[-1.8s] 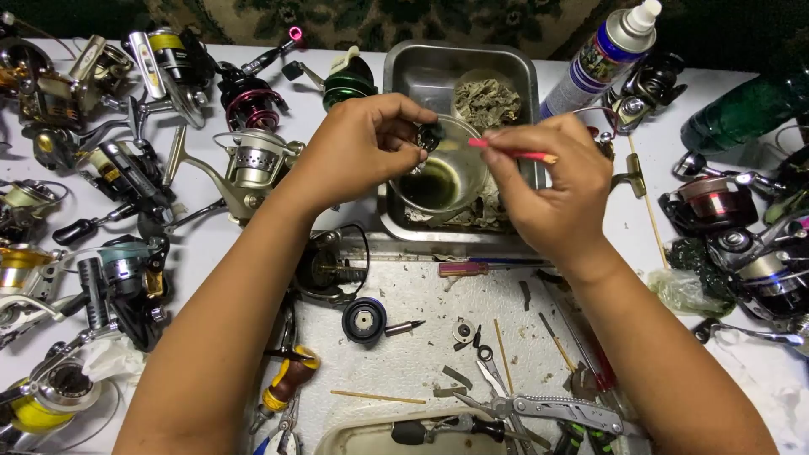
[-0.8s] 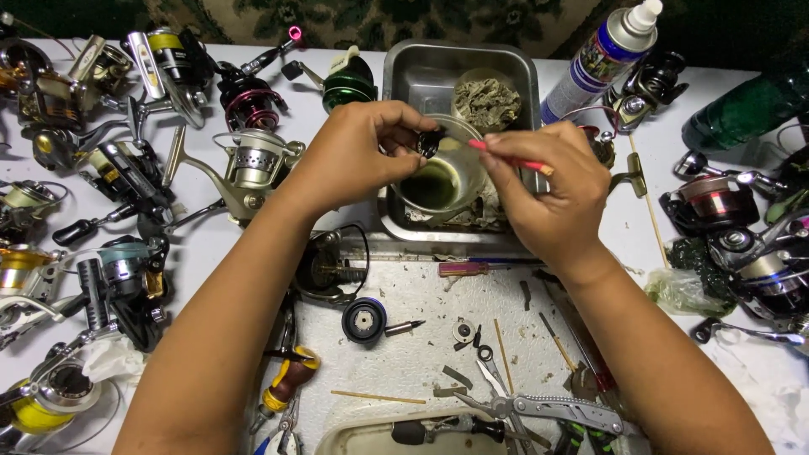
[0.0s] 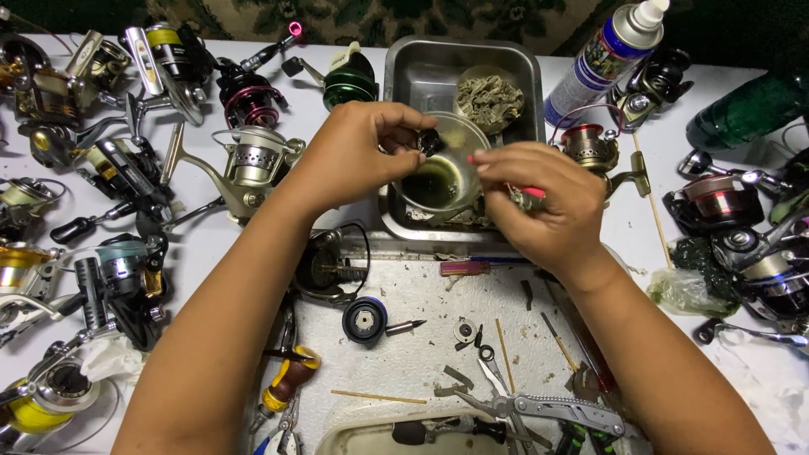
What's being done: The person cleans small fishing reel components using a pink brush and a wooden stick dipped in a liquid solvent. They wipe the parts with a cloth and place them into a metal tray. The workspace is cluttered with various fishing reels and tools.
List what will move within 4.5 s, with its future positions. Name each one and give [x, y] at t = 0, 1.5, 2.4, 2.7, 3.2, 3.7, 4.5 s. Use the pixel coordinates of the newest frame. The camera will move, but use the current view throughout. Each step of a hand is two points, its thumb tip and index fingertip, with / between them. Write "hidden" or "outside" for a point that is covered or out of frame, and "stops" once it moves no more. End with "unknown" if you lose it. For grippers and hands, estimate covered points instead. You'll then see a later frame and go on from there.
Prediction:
pink-handled brush: [493, 168] [494, 160] [500, 163] [499, 150] [493, 157] [505, 145] [496, 150]
right hand: [486, 179]/[477, 178] [484, 159]/[484, 157] [487, 169]/[493, 163] [494, 151]/[497, 141] [481, 159]/[482, 157] [499, 155]/[505, 151] [490, 150]/[490, 143]

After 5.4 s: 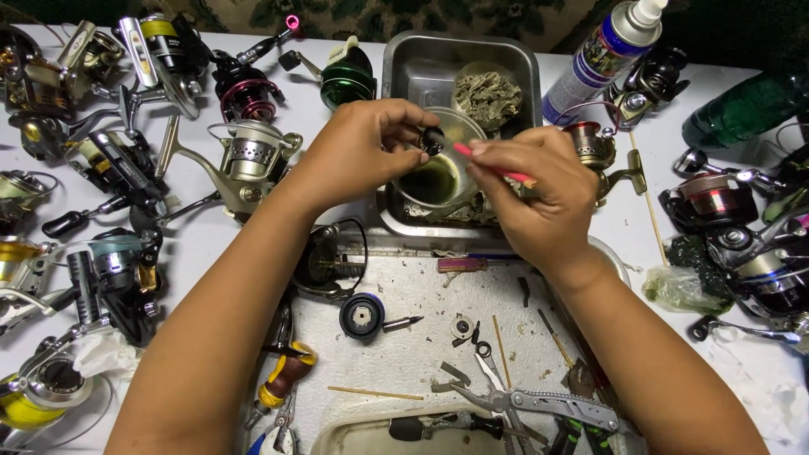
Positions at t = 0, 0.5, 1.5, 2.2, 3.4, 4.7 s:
pink-handled brush: [480, 159] [488, 167] [488, 160] [499, 145] [486, 157] [503, 153]
right hand: [469, 163]/[472, 163] [479, 165]/[481, 162] [476, 161]/[481, 159] [487, 145]/[491, 143] [479, 157]/[480, 156] [492, 150]/[495, 149]

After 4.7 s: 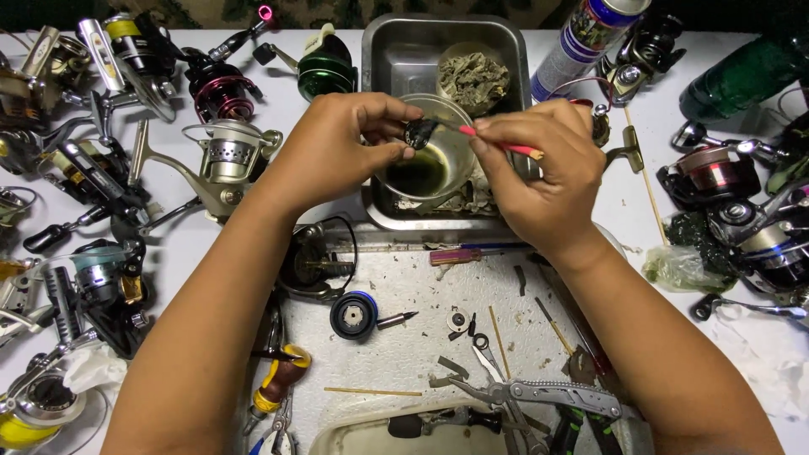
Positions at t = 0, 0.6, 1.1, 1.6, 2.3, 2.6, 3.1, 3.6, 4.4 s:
pink-handled brush: [487, 138] [484, 138] [500, 134] [476, 153] [473, 148] [464, 146] [493, 129] [481, 132] [484, 140]
left hand: [409, 155]/[419, 116] [408, 152]/[423, 114] [406, 153]/[418, 115] [415, 153]/[425, 116] [407, 160]/[419, 119] [418, 171]/[413, 128] [418, 168]/[409, 123] [420, 165]/[412, 119] [403, 148]/[430, 116]
right hand: [475, 135]/[477, 134] [475, 137]/[474, 138] [492, 135]/[498, 137] [467, 148]/[471, 149] [462, 145]/[469, 142] [448, 145]/[457, 137] [488, 132]/[495, 123] [474, 136]/[482, 126] [481, 135]/[487, 131]

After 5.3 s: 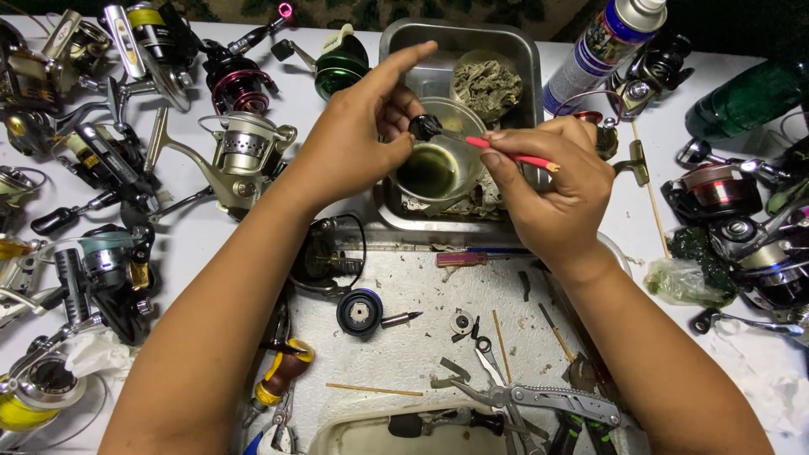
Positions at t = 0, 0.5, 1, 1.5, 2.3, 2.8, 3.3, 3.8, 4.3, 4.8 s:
small round black reel cap: [423, 126] [418, 120] [421, 123] [420, 117] [432, 113] [434, 110] [443, 111] [434, 111] [433, 111] [437, 119]
pink-handled brush: [494, 148] [486, 156] [476, 153] [484, 141] [482, 159] [482, 159] [482, 159] hidden hidden hidden
dirty white rag: [482, 197] [482, 197] [482, 197] [482, 197] [494, 208] [579, 155] [505, 193] [446, 195] [449, 189] [450, 186]
left hand: [407, 140]/[432, 45] [396, 133]/[432, 54] [417, 134]/[435, 110] [416, 121]/[433, 107] [435, 120]/[442, 105] [425, 118]/[443, 87] [435, 120]/[445, 87] [427, 121]/[442, 92] [427, 114]/[443, 85] [432, 128]/[448, 95]
right hand: [483, 151]/[494, 142] [478, 157]/[489, 152] [473, 149]/[483, 139] [483, 140]/[504, 110] [491, 174]/[500, 166] [593, 114]/[621, 123] [527, 122]/[509, 108] [442, 138]/[431, 129] [440, 119]/[439, 106] [459, 132]/[441, 111]

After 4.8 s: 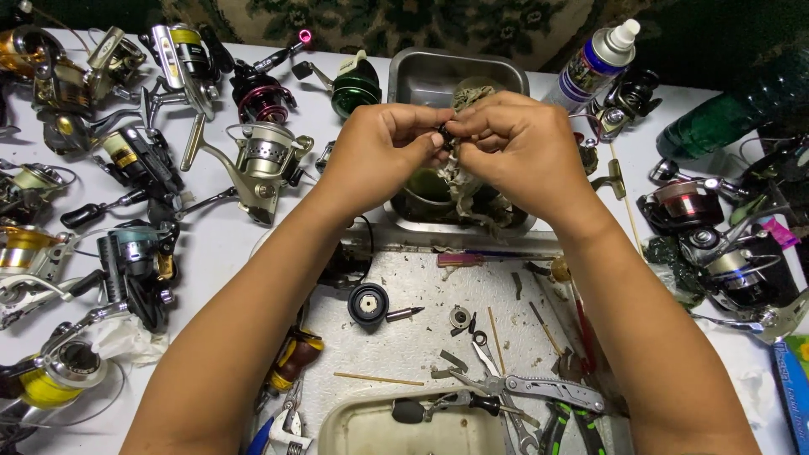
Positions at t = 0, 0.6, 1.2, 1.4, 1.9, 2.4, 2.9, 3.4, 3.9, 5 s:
small round black reel cap: [445, 133] [445, 124] [449, 130] [444, 129] [448, 125] [449, 117] [443, 111] [453, 110] [457, 118] [441, 101]
dirty white rag: [464, 181] [466, 173] [463, 169] [458, 168] [459, 172] [458, 181] [453, 181] [473, 159] [473, 166] [444, 152]
left hand: [441, 140]/[455, 113] [428, 122]/[446, 101] [445, 132]/[451, 99] [436, 131]/[446, 91] [441, 129]/[448, 85] [441, 122]/[430, 84] [436, 113]/[422, 78] [447, 113]/[454, 81] [447, 120]/[465, 93] [443, 110]/[440, 91]
right hand: [464, 144]/[450, 126] [465, 137]/[457, 114] [459, 122]/[461, 114] [454, 120]/[452, 110] [460, 121]/[460, 101] [453, 127]/[458, 115] [447, 141]/[457, 130] [468, 112]/[473, 91] [470, 110]/[470, 96] [449, 106]/[451, 94]

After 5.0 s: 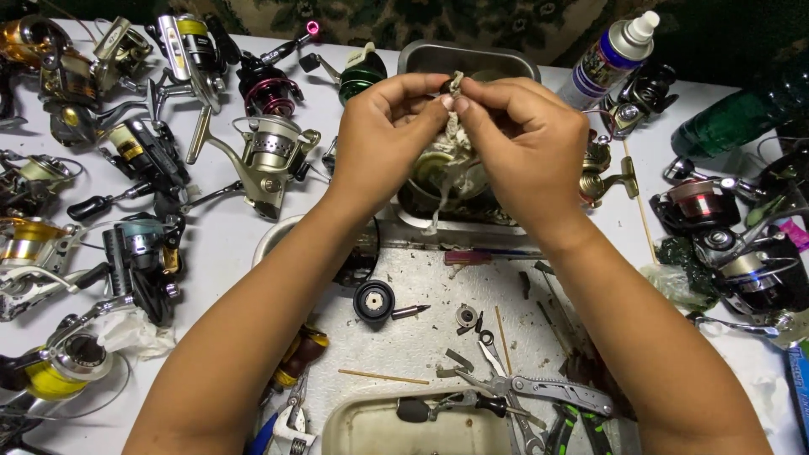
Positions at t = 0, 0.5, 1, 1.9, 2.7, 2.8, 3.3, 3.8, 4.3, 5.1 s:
small round black reel cap: [451, 94] [453, 95] [461, 103] [465, 120] [467, 123] [463, 119] [462, 120] [458, 119] [464, 122] [470, 133]
dirty white rag: [455, 145] [454, 157] [463, 160] [477, 181] [474, 171] [476, 160] [479, 167] [474, 171] [482, 181] [477, 178]
left hand: [453, 102]/[450, 83] [452, 102]/[460, 103] [451, 103]/[466, 111] [459, 122]/[469, 107] [460, 124]/[471, 105] [456, 120]/[468, 105] [454, 124]/[466, 108] [451, 121]/[464, 105] [456, 126]/[470, 113] [462, 136]/[475, 121]
right hand: [459, 98]/[462, 86] [460, 117]/[462, 110] [470, 132]/[470, 130] [473, 129]/[475, 117] [482, 120]/[480, 125] [482, 117]/[491, 105] [479, 116]/[475, 96] [473, 116]/[471, 99] [486, 117]/[480, 110] [491, 120]/[486, 112]

